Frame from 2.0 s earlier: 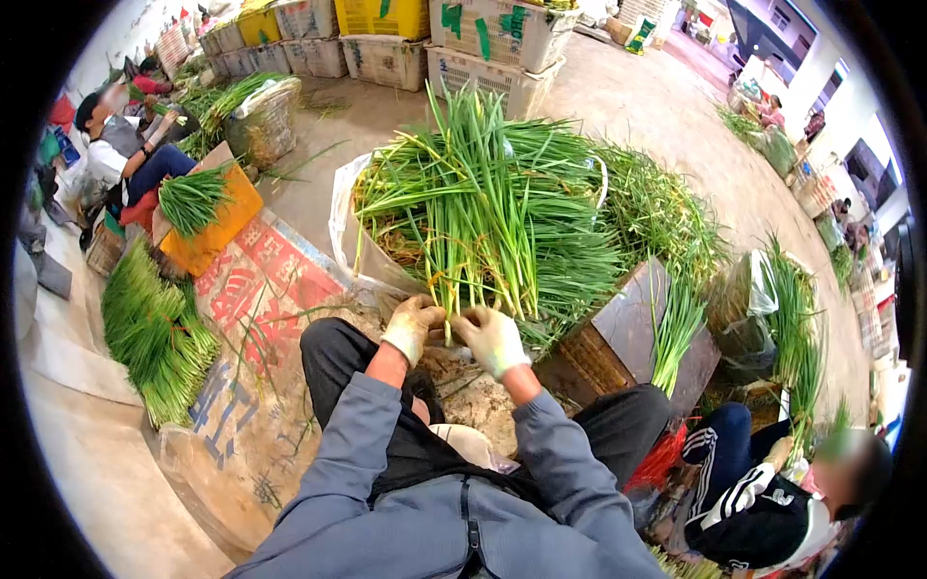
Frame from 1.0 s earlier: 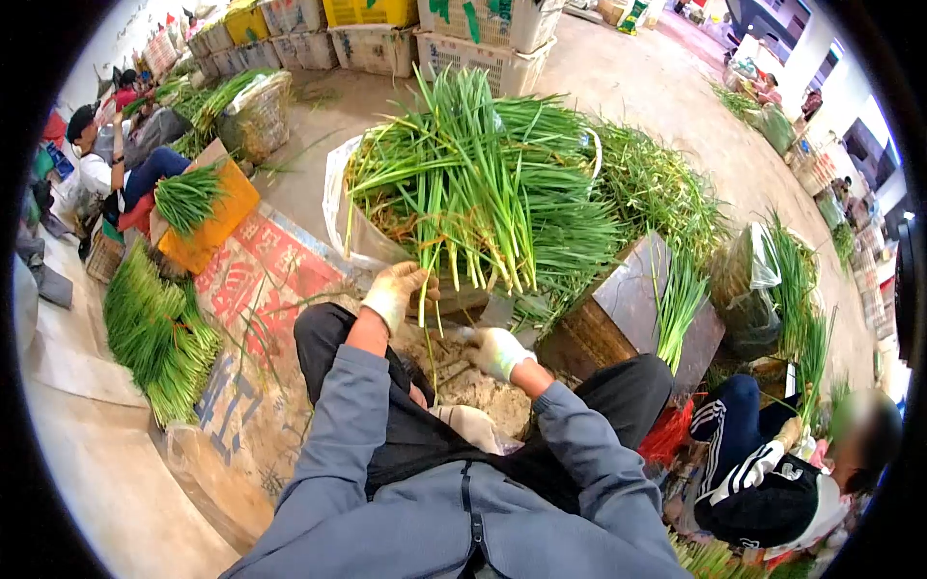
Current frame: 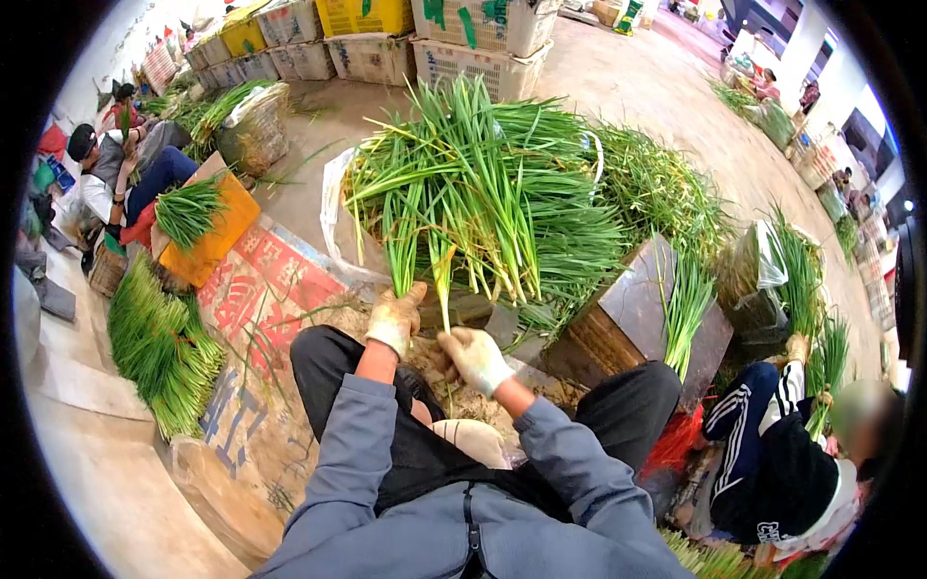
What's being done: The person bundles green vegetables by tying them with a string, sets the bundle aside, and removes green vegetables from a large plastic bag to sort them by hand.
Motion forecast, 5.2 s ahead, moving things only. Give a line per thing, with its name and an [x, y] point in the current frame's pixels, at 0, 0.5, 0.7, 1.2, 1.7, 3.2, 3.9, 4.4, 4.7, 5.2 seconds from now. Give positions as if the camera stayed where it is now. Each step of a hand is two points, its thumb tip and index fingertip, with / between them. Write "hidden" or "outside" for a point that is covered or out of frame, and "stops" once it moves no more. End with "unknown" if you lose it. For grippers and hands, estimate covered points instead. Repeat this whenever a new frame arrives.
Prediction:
bunch of green garlic stalks: [403, 246] [410, 254] [391, 254] [403, 259] [410, 250] [447, 223] [416, 239] [428, 246] stops
left hand: [422, 282]/[416, 290] [430, 297]/[426, 297] [414, 292]/[411, 300] [429, 300]/[427, 301] [425, 293]/[426, 292] [467, 255]/[459, 256] [433, 282]/[433, 281] [441, 306]/[443, 286] [436, 298]/[434, 290] [436, 291]/[435, 289]
right hand: [442, 334]/[443, 346] [442, 320]/[442, 316] [459, 315]/[453, 316] [442, 328]/[451, 312] [505, 421]/[503, 409] [484, 400]/[481, 389] [477, 324]/[479, 322] [454, 285]/[459, 274] [522, 265]/[521, 256] [455, 308]/[455, 305]

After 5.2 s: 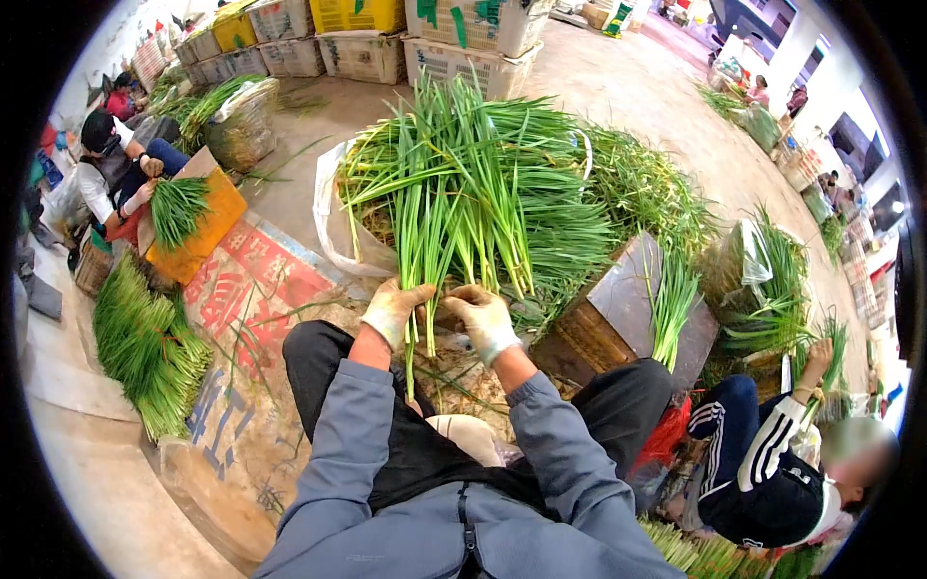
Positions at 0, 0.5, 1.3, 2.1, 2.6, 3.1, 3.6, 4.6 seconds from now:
bunch of green garlic stalks: [422, 246] [414, 247] [400, 246] [412, 246] [421, 243] [415, 240] [411, 249] [408, 241]
left hand: [431, 283]/[429, 282] [431, 290]/[429, 282] [412, 278]/[416, 282] [432, 284]/[428, 284] [446, 283]/[439, 280] [441, 279]/[437, 278] [437, 289]/[430, 287] [430, 278]/[430, 275]
right hand: [451, 300]/[450, 298] [456, 310]/[455, 310] [457, 348]/[454, 346] [524, 324]/[519, 328] [486, 383]/[486, 383] [466, 294]/[478, 300] [463, 301]/[471, 307] [459, 329]/[470, 330]

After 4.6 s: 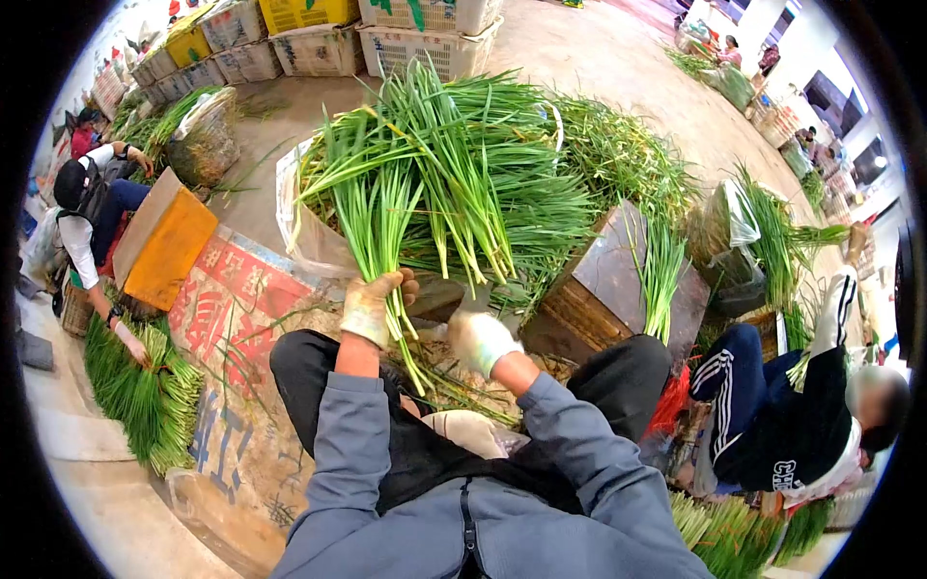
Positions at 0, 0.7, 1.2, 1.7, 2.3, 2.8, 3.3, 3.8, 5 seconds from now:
bunch of green garlic stalks: [377, 239] [391, 245] [409, 248] [399, 250] [396, 246] [400, 243] [396, 239] [390, 240] [408, 242]
left hand: [404, 276]/[404, 272] [416, 284]/[413, 278] [433, 293]/[434, 278] [426, 302]/[425, 292] [425, 295]/[426, 282] [419, 296]/[423, 292] [415, 290]/[421, 289] [414, 287]/[414, 290] [434, 293]/[431, 284]
right hand: [442, 325]/[454, 324] [469, 285]/[491, 281] [437, 317]/[451, 312] [535, 176]/[534, 167] [463, 281]/[459, 278] [454, 258]/[466, 240] [481, 254]/[475, 254] [514, 309]/[519, 303] [473, 289]/[482, 287]

